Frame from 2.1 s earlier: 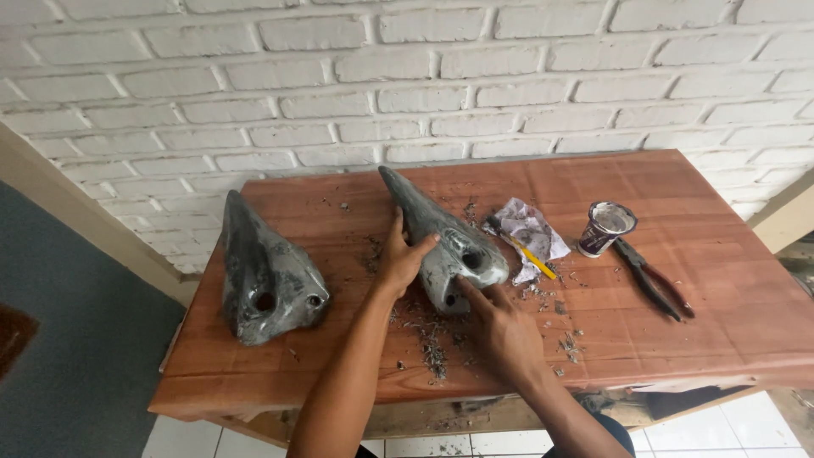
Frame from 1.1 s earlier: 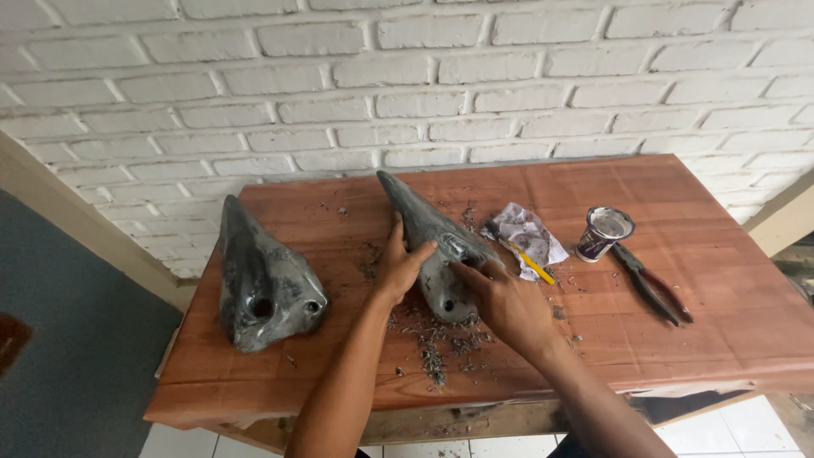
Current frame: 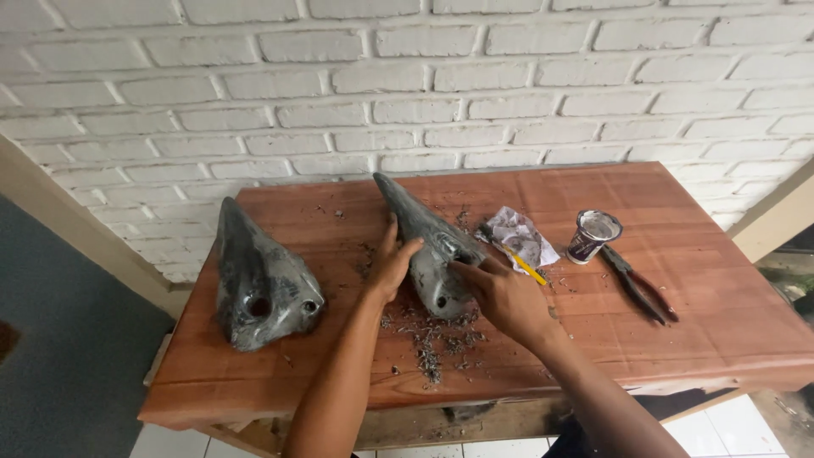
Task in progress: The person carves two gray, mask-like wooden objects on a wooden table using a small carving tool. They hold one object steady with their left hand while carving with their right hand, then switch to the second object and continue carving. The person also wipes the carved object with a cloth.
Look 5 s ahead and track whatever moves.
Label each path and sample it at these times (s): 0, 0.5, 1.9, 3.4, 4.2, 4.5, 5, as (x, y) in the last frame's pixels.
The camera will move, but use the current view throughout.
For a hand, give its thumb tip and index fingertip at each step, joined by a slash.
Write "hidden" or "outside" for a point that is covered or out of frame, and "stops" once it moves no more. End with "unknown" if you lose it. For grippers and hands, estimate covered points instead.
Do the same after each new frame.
left hand: (432, 235)/(401, 210) (430, 238)/(401, 210) (419, 237)/(396, 212) stops
right hand: (470, 281)/(454, 266) (464, 273)/(446, 259) (454, 268)/(438, 254) (451, 268)/(431, 254) (449, 266)/(429, 258) (459, 277)/(438, 264) (445, 265)/(427, 260)

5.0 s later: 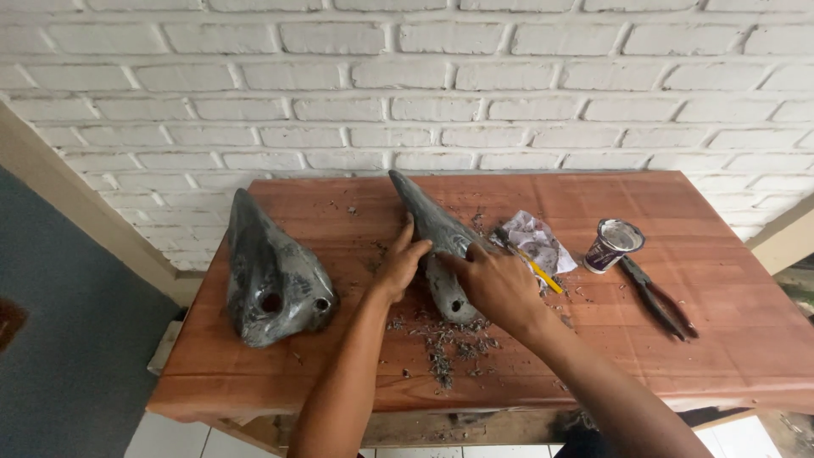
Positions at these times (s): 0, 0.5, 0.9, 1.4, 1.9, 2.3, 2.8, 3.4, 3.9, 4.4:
gray pointed mask-like piece: (444, 243) (445, 243) (448, 244) (452, 246) (463, 254) (464, 256) (466, 255) (463, 251) (479, 261) (473, 254)
carving tool with orange and black handle: hidden hidden hidden hidden hidden hidden (596, 292) (607, 296) (617, 299) (586, 272)
left hand: (433, 235)/(414, 213) (431, 236)/(411, 214) (455, 250)/(422, 216) (464, 269)/(420, 226) (488, 277)/(429, 232) (474, 288)/(432, 231) (457, 279)/(455, 236) (456, 283)/(456, 240) (474, 291)/(469, 246) (471, 283)/(468, 243)
right hand: (464, 269)/(445, 263) (463, 276)/(448, 264) (474, 260)/(462, 251) (475, 266)/(467, 260) (496, 279)/(492, 273) (495, 274)/(479, 269) (506, 284)/(485, 277) (484, 259)/(466, 256) (524, 286)/(511, 282) (499, 274)/(483, 267)

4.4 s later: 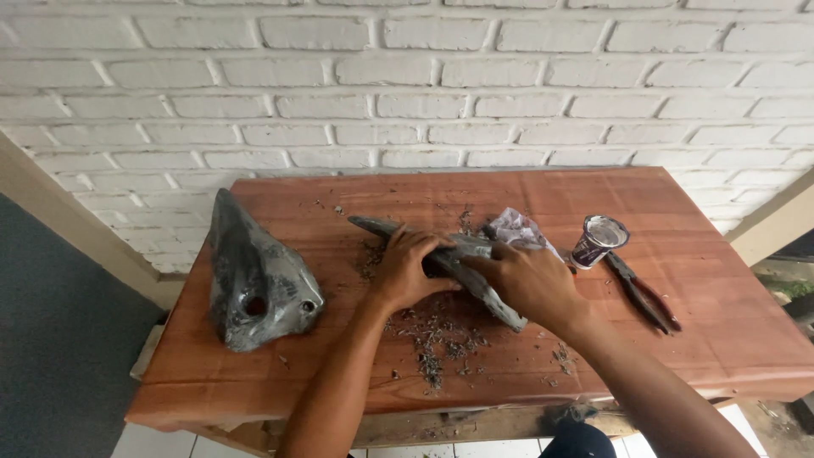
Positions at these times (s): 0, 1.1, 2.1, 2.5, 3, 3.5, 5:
carving tool with orange and black handle: (571, 270) (564, 266) (600, 292) (591, 286) (592, 289) (592, 292) (582, 289)
right hand: (485, 273)/(470, 267) (484, 268)/(467, 265) (506, 284)/(487, 280) (502, 285)/(484, 282) (479, 268)/(467, 264) (504, 285)/(486, 285) (499, 294)/(479, 283)

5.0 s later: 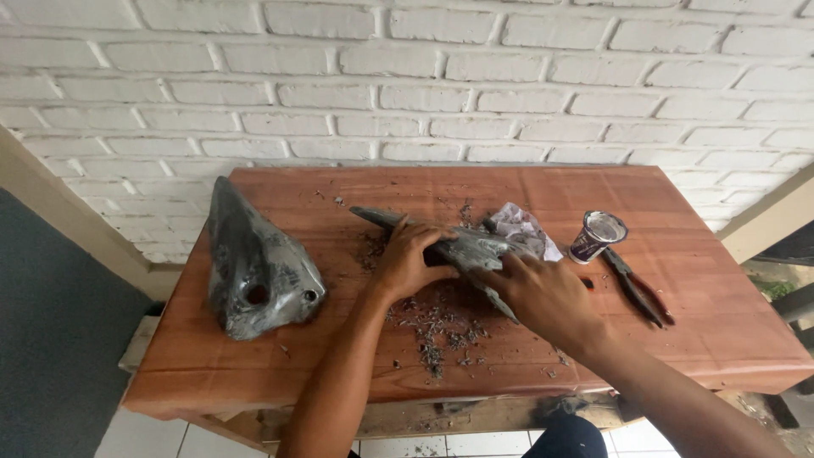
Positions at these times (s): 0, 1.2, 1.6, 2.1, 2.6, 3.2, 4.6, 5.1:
gray pointed mask-like piece: (467, 251) (468, 251) (467, 251) (465, 250) (456, 245) (442, 240) stops
carving tool with orange and black handle: (585, 282) (592, 295) (587, 294) (581, 293) (573, 288) (541, 258) (573, 272) (554, 268)
left hand: (459, 271)/(453, 235) (459, 268)/(455, 233) (460, 269)/(453, 236) (457, 268)/(454, 233) (441, 264)/(436, 231) (432, 257)/(430, 228) stops
right hand: (502, 286)/(483, 275) (508, 287)/(486, 279) (505, 284)/(487, 281) (504, 290)/(483, 280) (498, 283)/(480, 275) (471, 263)/(462, 262) (490, 270)/(473, 264) (476, 269)/(468, 262)

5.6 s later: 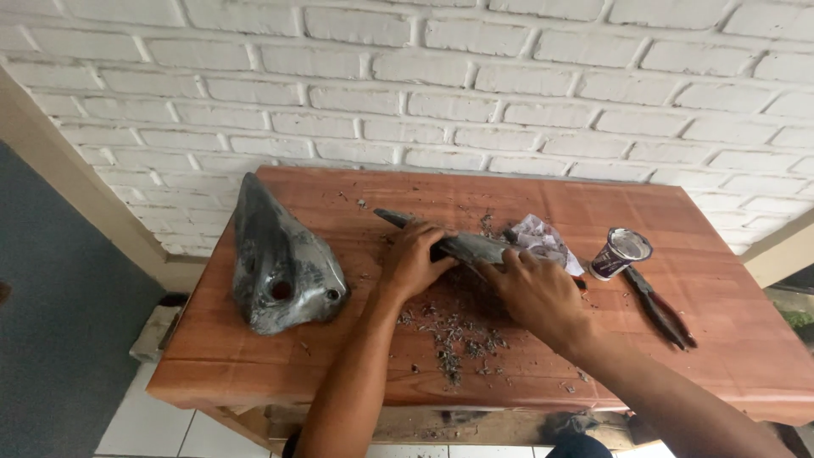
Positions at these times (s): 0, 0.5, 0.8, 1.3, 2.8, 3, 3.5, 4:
gray pointed mask-like piece: (468, 248) (475, 253) (470, 247) (469, 248) (485, 255) (498, 262) (498, 256) (495, 256)
carving tool with orange and black handle: (580, 284) (606, 297) (582, 277) (585, 281) (625, 315) (637, 335) (616, 335) (620, 325)
left hand: (453, 260)/(449, 239) (453, 259)/(448, 239) (453, 261)/(449, 240) (451, 257)/(451, 234) (469, 278)/(465, 230) (490, 288)/(493, 246) (483, 289)/(488, 246) (483, 284)/(488, 242)
right hand: (502, 279)/(486, 269) (523, 285)/(505, 280) (502, 270)/(491, 266) (502, 275)/(492, 269) (534, 295)/(513, 282) (545, 308)/(523, 293) (532, 303)/(517, 285) (538, 295)/(518, 284)

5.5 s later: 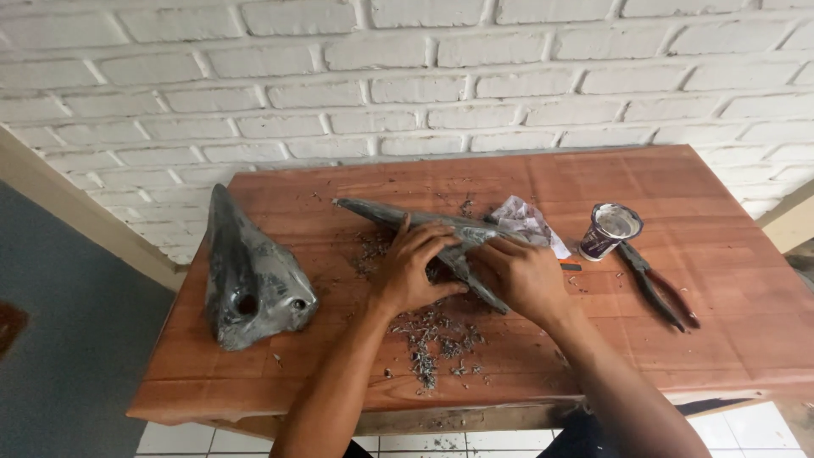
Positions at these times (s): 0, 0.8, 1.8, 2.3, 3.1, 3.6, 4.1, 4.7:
carving tool with orange and black handle: (568, 267) (571, 274) (571, 276) (564, 260) (562, 258) (556, 251) (560, 253) (549, 245)
right hand: (475, 262)/(478, 261) (477, 260)/(479, 259) (473, 262)/(476, 269) (467, 256)/(474, 263) (463, 262)/(474, 272) (459, 255)/(471, 263) (464, 264)/(473, 272) (458, 260)/(464, 267)

